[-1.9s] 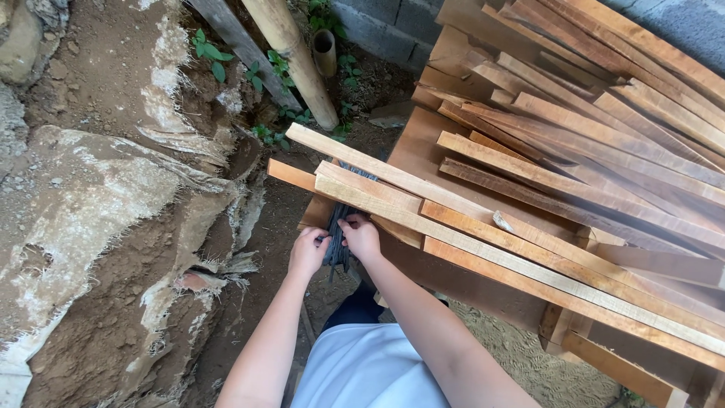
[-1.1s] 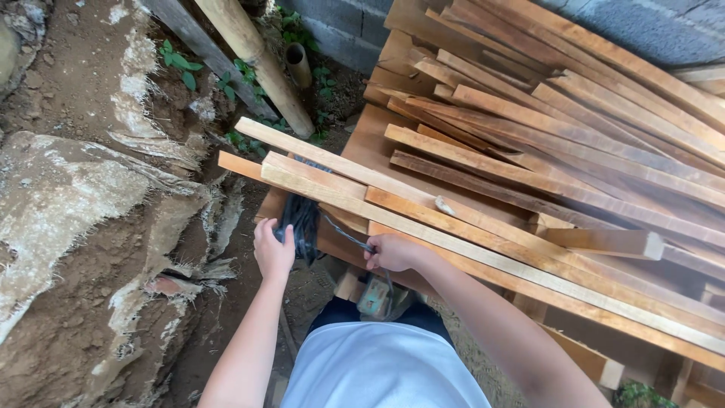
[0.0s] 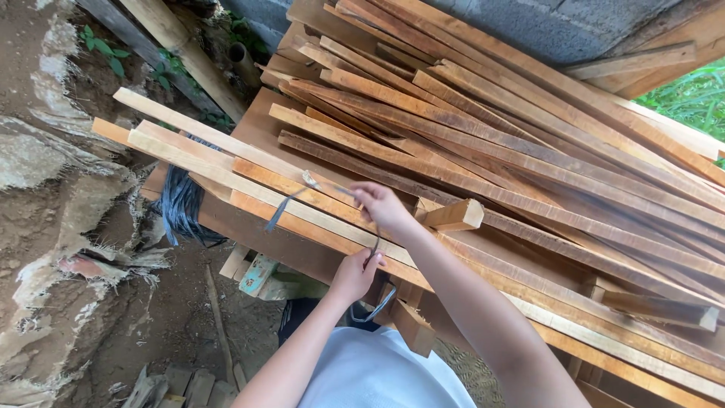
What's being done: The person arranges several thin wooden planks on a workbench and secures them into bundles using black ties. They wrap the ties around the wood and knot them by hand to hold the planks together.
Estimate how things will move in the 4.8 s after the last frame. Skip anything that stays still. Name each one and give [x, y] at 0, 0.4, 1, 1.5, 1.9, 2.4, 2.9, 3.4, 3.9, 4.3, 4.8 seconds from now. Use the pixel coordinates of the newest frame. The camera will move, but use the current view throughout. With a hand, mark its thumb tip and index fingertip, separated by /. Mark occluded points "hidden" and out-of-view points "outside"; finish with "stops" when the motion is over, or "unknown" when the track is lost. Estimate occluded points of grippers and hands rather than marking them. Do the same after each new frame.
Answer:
black plastic tie strip: [375, 224] [371, 216] [396, 246] [396, 258] [396, 245] [364, 192] [373, 191] [398, 185] [400, 186] [381, 217] [388, 213]
left hand: [381, 256]/[384, 258] [316, 239]/[325, 247] [322, 249]/[336, 246] [353, 276]/[355, 274] [369, 252]/[368, 264] [367, 212]/[380, 220] [355, 245]/[364, 262] [400, 222]/[388, 238] [427, 189]/[418, 206] [409, 165]/[402, 184] [399, 172]/[399, 180]
right hand: [357, 191]/[352, 186] [359, 174]/[356, 176] [346, 179]/[362, 195] [383, 207]/[379, 202] [387, 187]/[380, 195] [390, 190]/[379, 161] [389, 198]/[382, 197] [387, 196]/[383, 190] [387, 203]/[389, 203] [389, 203]/[386, 212] [391, 191]/[389, 210]

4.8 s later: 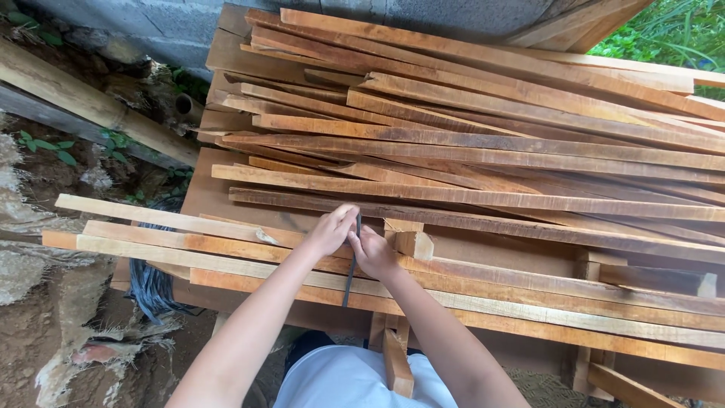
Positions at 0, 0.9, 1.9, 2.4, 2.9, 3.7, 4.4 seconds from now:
left hand: [354, 211]/[358, 215] [346, 253]/[353, 266] [345, 253]/[351, 265] [346, 255]/[350, 267] [346, 251]/[346, 249] [351, 248]/[338, 268] [348, 259]/[336, 281]
right hand: [350, 234]/[355, 250] [345, 230]/[356, 235] [359, 251]/[355, 250] [361, 251]/[354, 252] [356, 255]/[350, 251] [357, 223]/[353, 234] [355, 217]/[348, 228]

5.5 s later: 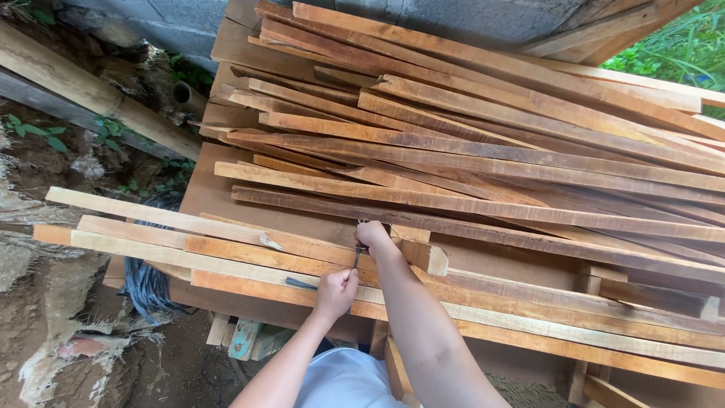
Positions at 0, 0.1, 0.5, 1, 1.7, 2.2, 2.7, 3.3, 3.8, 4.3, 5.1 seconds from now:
left hand: [356, 269]/[346, 290] [357, 270]/[344, 293] [368, 278]/[350, 299] [352, 258]/[353, 251] [363, 264]/[359, 274] [361, 262]/[361, 272] [363, 261]/[359, 276] [361, 255]/[357, 272] [363, 260]/[355, 276] stops
right hand: [356, 230]/[353, 233] [358, 229]/[354, 233] [364, 234]/[361, 240] [369, 220]/[362, 230] [373, 210]/[362, 219] [369, 212]/[360, 221] [365, 223]/[362, 231] [359, 231]/[367, 239] [367, 234]/[369, 241] [366, 235]/[371, 244] [369, 235]/[374, 243]

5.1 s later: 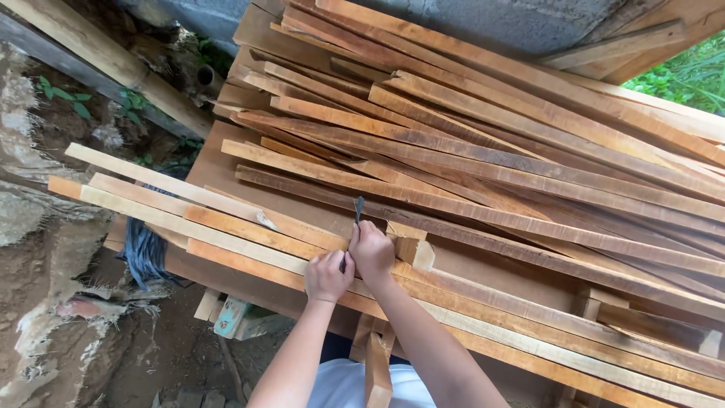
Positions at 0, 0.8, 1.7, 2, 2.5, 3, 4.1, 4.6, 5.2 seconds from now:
left hand: [346, 254]/[341, 268] [347, 252]/[341, 267] [349, 253]/[346, 270] [351, 252]/[349, 268] [314, 247]/[326, 255] [355, 210]/[360, 220] [341, 287]/[336, 304] [344, 288]/[338, 306] [338, 303]/[342, 308]
right hand: [356, 227]/[361, 236] [350, 217]/[344, 225] [358, 219]/[352, 223] [356, 212]/[350, 219] [356, 222]/[350, 231] [353, 223]/[348, 231] [361, 224]/[361, 235] [365, 227]/[357, 236] [362, 237]/[362, 240]

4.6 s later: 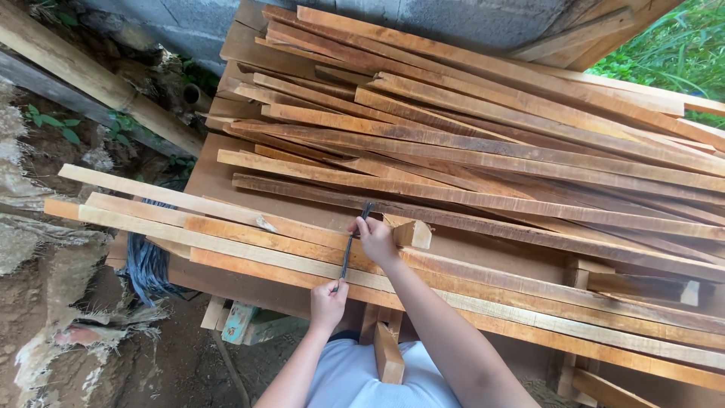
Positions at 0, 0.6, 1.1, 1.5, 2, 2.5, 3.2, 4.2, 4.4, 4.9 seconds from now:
left hand: [343, 282]/[339, 300] [338, 297]/[343, 302] [334, 288]/[336, 306] [331, 290]/[332, 314] [334, 300]/[333, 320] [330, 292]/[328, 315] [344, 175]/[348, 186] [345, 232]/[345, 232] stops
right hand: [359, 221]/[352, 230] [357, 231]/[357, 234] [358, 213]/[348, 224] [350, 211]/[347, 220] [353, 206]/[346, 219] [346, 227]/[341, 237] [346, 233]/[346, 238] [349, 228]/[356, 223] [352, 233]/[348, 226] [355, 237]/[352, 240]

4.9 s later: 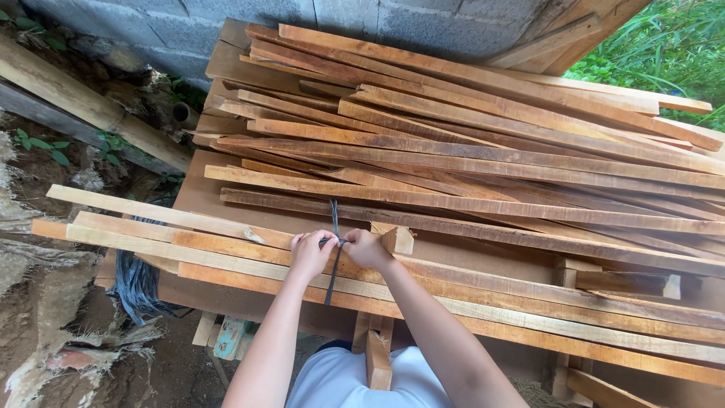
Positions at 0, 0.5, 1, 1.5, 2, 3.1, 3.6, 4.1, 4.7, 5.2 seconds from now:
left hand: [335, 241]/[334, 240] [329, 243]/[334, 244] [323, 235]/[326, 237] [339, 225]/[338, 227] [336, 220]/[340, 222] [342, 222]/[341, 222] [352, 239]/[346, 241] [349, 243]/[343, 247] [347, 290]/[342, 264] [344, 311]/[341, 263]
right hand: [344, 248]/[342, 251] [348, 247]/[338, 241] [351, 258]/[347, 258] [345, 258]/[353, 261] [341, 266]/[347, 267] [344, 229]/[343, 234] [352, 217]/[343, 224] [348, 213]/[341, 221] [351, 317]/[362, 264] [362, 319]/[362, 260]

